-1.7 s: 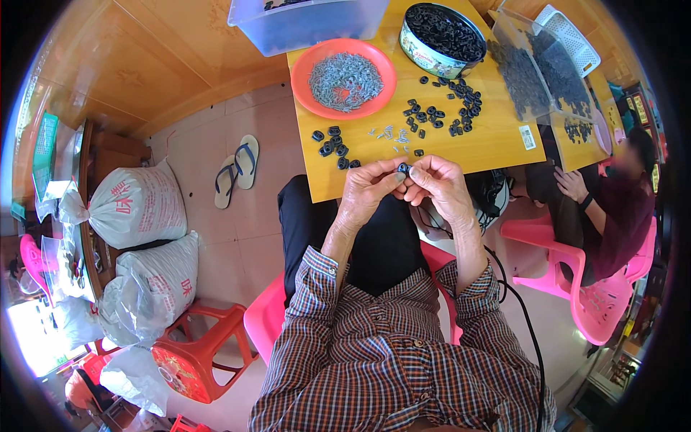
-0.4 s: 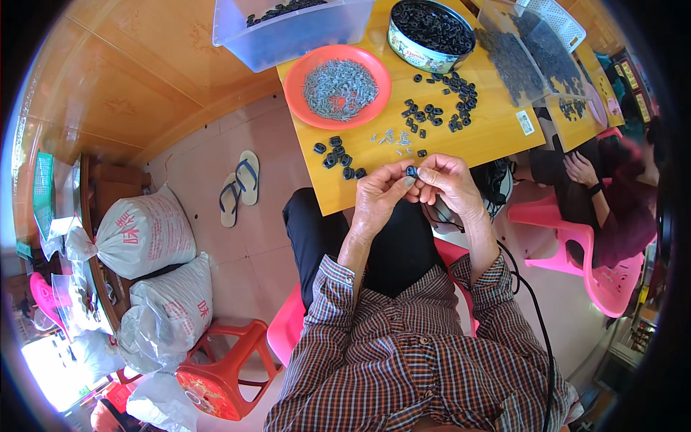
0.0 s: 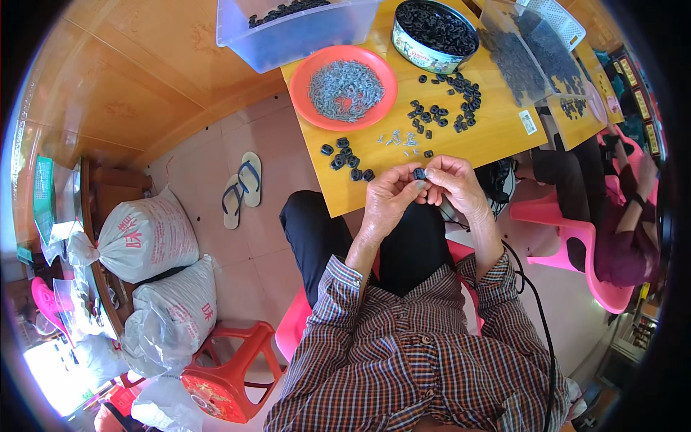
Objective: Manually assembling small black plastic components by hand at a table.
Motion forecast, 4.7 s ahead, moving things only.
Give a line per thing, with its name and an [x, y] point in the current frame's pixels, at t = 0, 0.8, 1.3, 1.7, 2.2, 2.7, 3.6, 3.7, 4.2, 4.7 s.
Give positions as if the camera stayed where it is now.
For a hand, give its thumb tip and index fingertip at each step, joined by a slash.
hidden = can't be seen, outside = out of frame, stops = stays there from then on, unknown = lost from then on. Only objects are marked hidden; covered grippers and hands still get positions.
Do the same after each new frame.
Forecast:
black plastic buckle assembly: [419, 174] [347, 175] stops
small black plastic insert: [429, 153] [429, 153] [428, 157] [423, 165] [416, 175] [419, 173] [424, 168] stops
left hand: [419, 183]/[420, 167] [351, 185]/[339, 173] [348, 187]/[339, 170] [387, 188]/[385, 175] [408, 178]/[408, 177] [396, 167]/[394, 163] [372, 148]/[372, 145] [372, 150]/[371, 146] stops
right hand: [430, 169]/[427, 177] [440, 155]/[441, 149] [435, 161]/[437, 155] [429, 166]/[427, 167] [421, 176]/[418, 176] [422, 176]/[420, 176] [425, 170]/[422, 172] stops

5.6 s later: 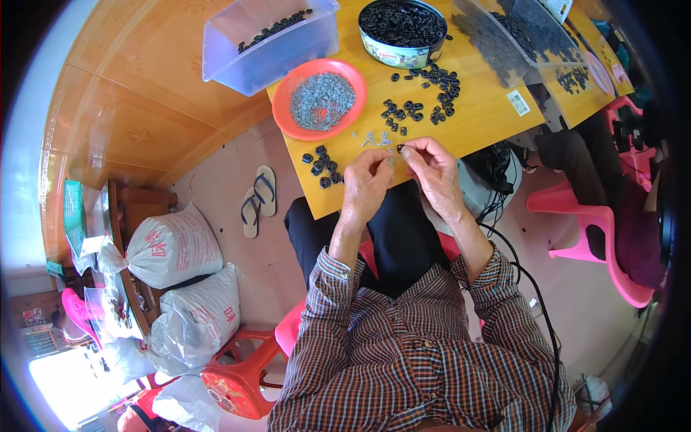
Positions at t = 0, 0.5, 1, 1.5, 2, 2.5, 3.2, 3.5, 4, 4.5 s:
small black plastic insert: [401, 148] [398, 149] [400, 153] [395, 162] [392, 163] stops
right hand: [405, 152]/[403, 151] [405, 154]/[403, 150] [408, 152]/[405, 153] [401, 161]/[399, 163] [398, 163]/[397, 164] [398, 166]/[397, 165] [396, 171]/[397, 170] [396, 171]/[398, 172] stops

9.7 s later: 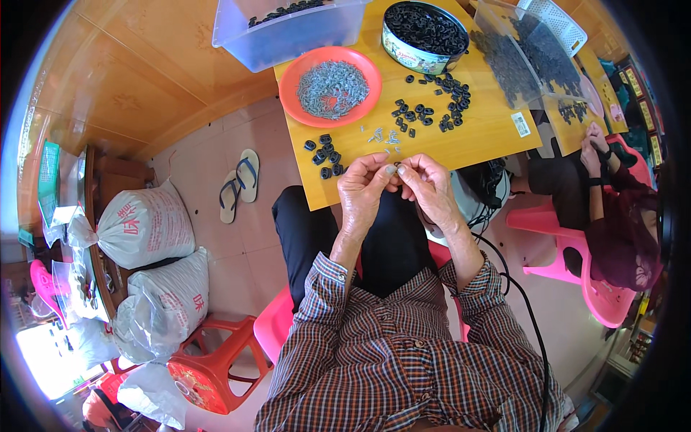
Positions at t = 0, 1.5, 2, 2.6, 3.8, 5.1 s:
left hand: [389, 167]/[387, 157] [391, 172]/[393, 165] [390, 170]/[394, 168] [388, 168]/[392, 164] [391, 167]/[392, 168] [390, 175]/[390, 172]

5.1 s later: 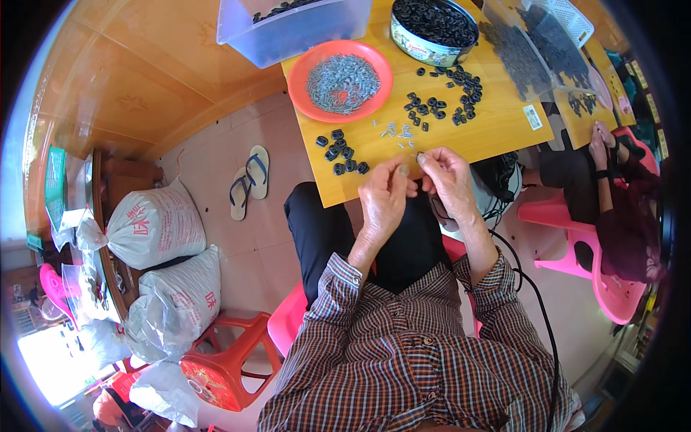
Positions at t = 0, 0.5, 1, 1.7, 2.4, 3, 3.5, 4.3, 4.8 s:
small black plastic insert: [419, 156] [427, 150] [439, 145] [449, 142] [458, 138] [440, 145] [428, 155] [424, 157] [422, 159]
black plastic oval shell: [439, 114] [439, 114] [439, 114] [439, 114] [428, 131] [416, 146] [409, 153] [412, 155] [414, 157]
left hand: [404, 169]/[404, 167] [382, 182]/[379, 177] [394, 163]/[393, 157] [417, 125]/[415, 122] [441, 123]/[439, 113] [416, 155]/[416, 137] [406, 160]/[408, 144] [412, 166]/[412, 146] [414, 165]/[413, 148]
right hand: [421, 158]/[421, 166] [430, 152]/[430, 162] [443, 147]/[441, 156] [454, 143]/[451, 153] [463, 140]/[459, 148] [445, 147]/[443, 154] [430, 158]/[433, 166] stops

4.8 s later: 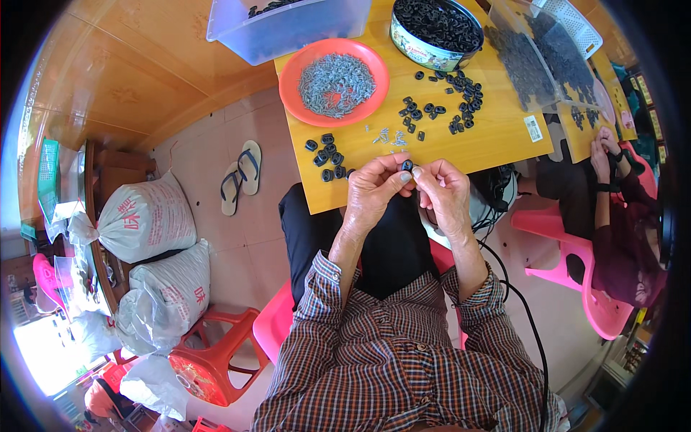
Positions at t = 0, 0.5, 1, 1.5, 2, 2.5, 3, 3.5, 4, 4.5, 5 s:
black plastic oval shell: [407, 165] [407, 168] [406, 173] [409, 176] [407, 181] [407, 171] stops
left hand: [406, 174]/[406, 156] [405, 178]/[407, 160] [404, 180]/[408, 165] [404, 184]/[410, 172] [406, 187]/[411, 175] [405, 179]/[405, 160] stops
right hand: [419, 169]/[421, 179] [417, 172]/[419, 179] [417, 176]/[419, 183] [416, 180]/[419, 186] [415, 183]/[418, 188] [420, 171]/[416, 178] stops

